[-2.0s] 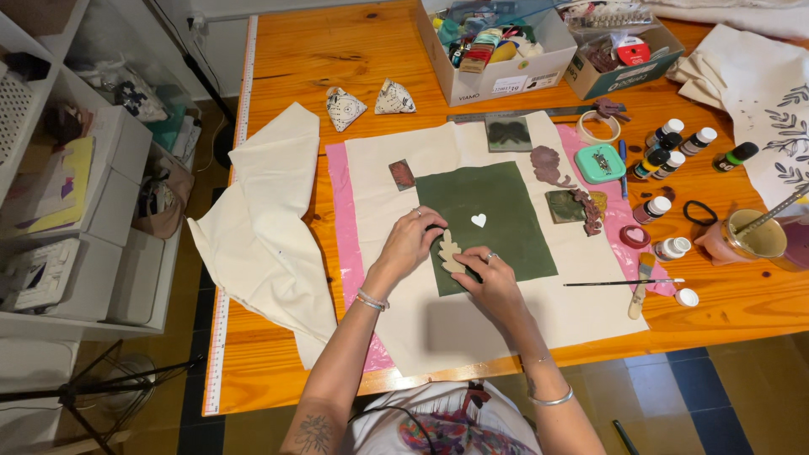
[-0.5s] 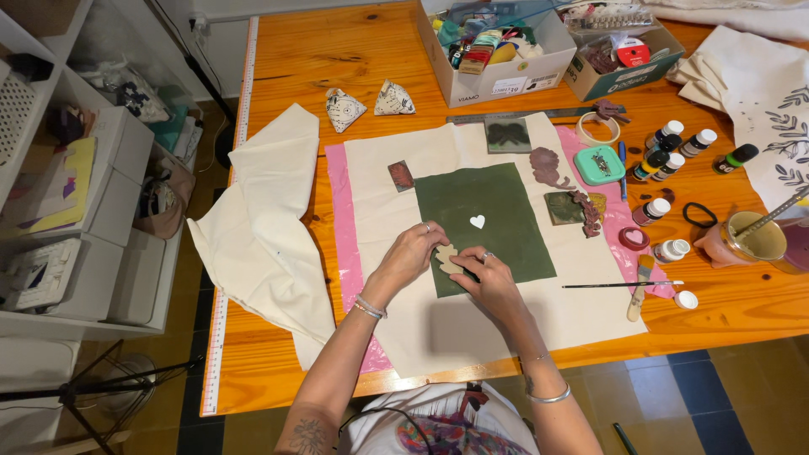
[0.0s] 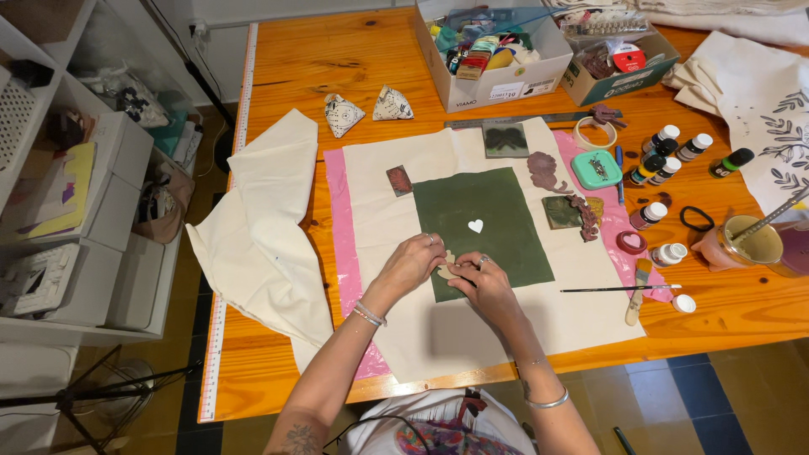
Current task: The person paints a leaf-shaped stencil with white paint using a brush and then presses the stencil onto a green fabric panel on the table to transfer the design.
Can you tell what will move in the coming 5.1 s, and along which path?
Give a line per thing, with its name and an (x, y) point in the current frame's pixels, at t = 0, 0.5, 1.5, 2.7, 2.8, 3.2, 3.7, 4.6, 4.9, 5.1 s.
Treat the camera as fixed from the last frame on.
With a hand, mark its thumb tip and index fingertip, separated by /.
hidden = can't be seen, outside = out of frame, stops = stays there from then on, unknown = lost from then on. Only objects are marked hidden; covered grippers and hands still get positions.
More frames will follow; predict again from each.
leaf-shaped stamp: (446, 265) (449, 265) (451, 277) (447, 270) (447, 268) (445, 272) (444, 264) (487, 231) (493, 227) (496, 224)
left hand: (446, 260)/(440, 261) (448, 267)/(441, 261) (458, 266)/(444, 261) (449, 267)/(449, 263) (446, 263)/(461, 246) (445, 268)/(462, 249) (443, 256)/(460, 235) (422, 213)/(433, 201) (461, 218)/(475, 202) (477, 212)/(488, 191)
right hand: (449, 281)/(449, 269) (447, 290)/(448, 277) (442, 298)/(452, 296) (443, 281)/(446, 283) (448, 279)/(447, 282) (437, 281)/(446, 282) (436, 278)/(451, 278) (504, 236)/(501, 235) (512, 228)/(502, 226) (514, 228)/(506, 225)

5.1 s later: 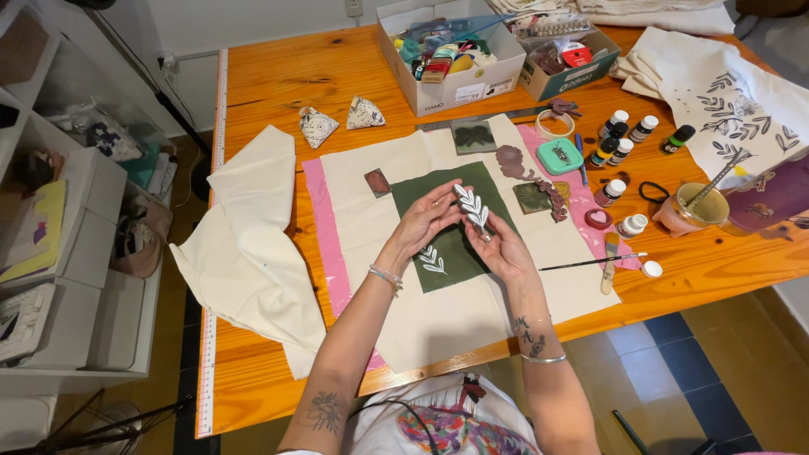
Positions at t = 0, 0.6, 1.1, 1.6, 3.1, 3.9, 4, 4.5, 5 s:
leaf-shaped stamp: (471, 209) (491, 206) (517, 222) (538, 238) (550, 215) (576, 224) (582, 227) (590, 224) (592, 218)
thin black paintbrush: (593, 260) (593, 263) (602, 249) (710, 221) (658, 214) (711, 246) (711, 246) (714, 261) (701, 227)
left hand: (452, 198)/(460, 178) (478, 194)/(483, 181) (505, 208)/(510, 200) (526, 243)/(536, 221) (538, 216)/(548, 204) (561, 228)/(573, 218) (567, 231)/(580, 221) (575, 240)/(587, 219) (572, 235)/(580, 217)
right hand: (489, 211)/(481, 210) (563, 255)/(559, 242) (598, 250)/(597, 250) (704, 215)/(710, 231) (647, 203)/(658, 204) (701, 239)/(706, 237) (701, 242)/(705, 238) (713, 247)/(713, 255) (698, 217)/(696, 212)

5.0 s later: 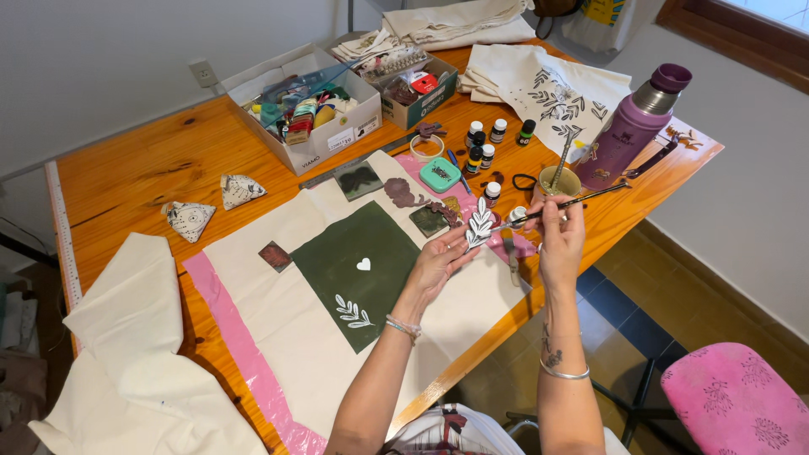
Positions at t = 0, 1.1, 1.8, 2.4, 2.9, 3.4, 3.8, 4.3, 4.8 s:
thin black paintbrush: (560, 206) (561, 192) (533, 170) (546, 174) (550, 176) (563, 177) (552, 180) (535, 228) (535, 226)
right hand: (553, 201)/(550, 196) (554, 187)/(551, 184) (515, 178)/(512, 174) (533, 175)/(531, 173) (535, 176)/(534, 176) (558, 171)/(553, 170) (552, 174)/(548, 174) (519, 217)/(517, 218) (518, 219)/(513, 217)

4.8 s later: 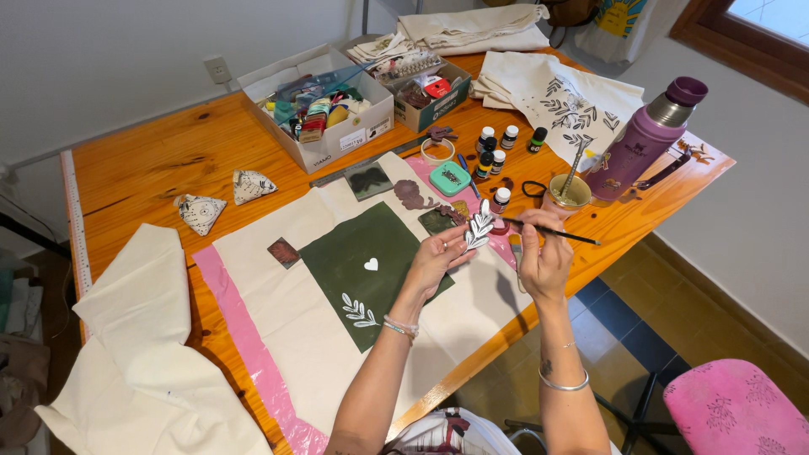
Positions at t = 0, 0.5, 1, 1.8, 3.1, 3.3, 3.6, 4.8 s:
leaf-shaped stamp: (479, 225) (474, 218) (474, 216) (475, 217) (450, 222) stops
thin black paintbrush: (546, 230) (542, 239) (552, 220) (567, 216) (554, 224) (539, 225) (541, 221) (520, 229)
left hand: (469, 245)/(470, 226) (464, 239)/(464, 220) (464, 237)/(463, 220) (464, 238)/(464, 219) (452, 229)/(452, 215) (449, 228)/(451, 217) (448, 222)/(454, 214) (442, 218)/(452, 219)
right hand: (529, 223)/(524, 220) (523, 233)/(516, 237) (538, 217)/(532, 220) (561, 211)/(553, 210) (538, 222)/(528, 226) (529, 222)/(520, 228) (527, 220)/(517, 226) (504, 228)/(493, 234)

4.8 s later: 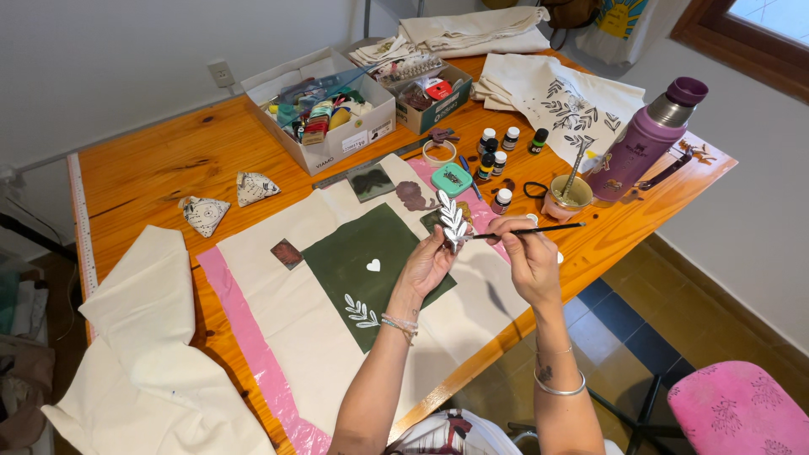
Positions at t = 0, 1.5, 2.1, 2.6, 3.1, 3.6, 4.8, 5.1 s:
leaf-shaped stamp: (451, 220) (464, 233) stops
thin black paintbrush: (522, 231) (537, 190) (531, 177) (537, 176) (555, 172) (515, 175) (523, 189) (538, 191)
left hand: (444, 220)/(454, 222) (453, 231)/(465, 236) stops
right hand: (506, 231)/(494, 236) (534, 186)/(525, 192) (527, 176)/(517, 183) (533, 173)/(523, 180) (558, 164)/(545, 167) (505, 181)/(495, 185) (512, 192)/(503, 197) (527, 191)/(516, 196)

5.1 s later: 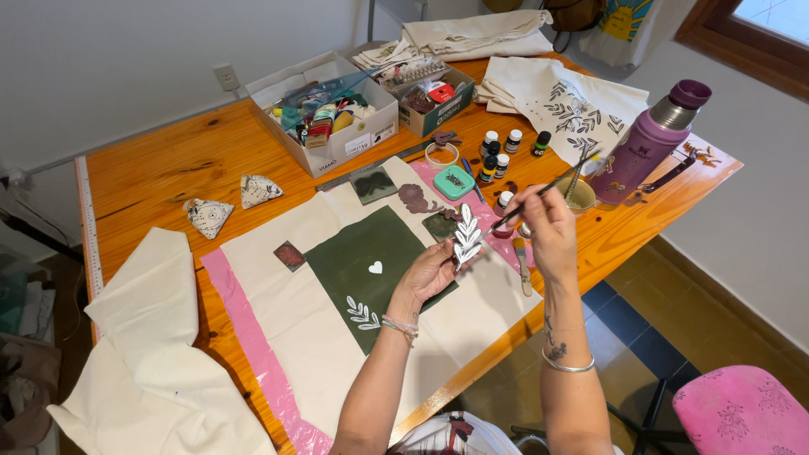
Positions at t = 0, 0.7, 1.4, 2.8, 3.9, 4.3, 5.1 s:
leaf-shaped stamp: (466, 235) (463, 233) (471, 237) (460, 232) (353, 262) (361, 261) (376, 251)
thin black paintbrush: (541, 192) (538, 208) (549, 182) (511, 264) (496, 272) stops
left hand: (454, 234)/(471, 239) (450, 230)/(464, 238) (462, 237)/(476, 244) (455, 240)/(463, 235) (357, 257)/(364, 263) (347, 280)/(339, 276) (355, 239)/(360, 235)
right hand: (530, 192)/(519, 197) (534, 204)/(524, 210) (554, 176)/(542, 176) (502, 267)/(500, 253) (372, 275)/(376, 275) (385, 272)/(389, 274) (398, 260)/(403, 258)

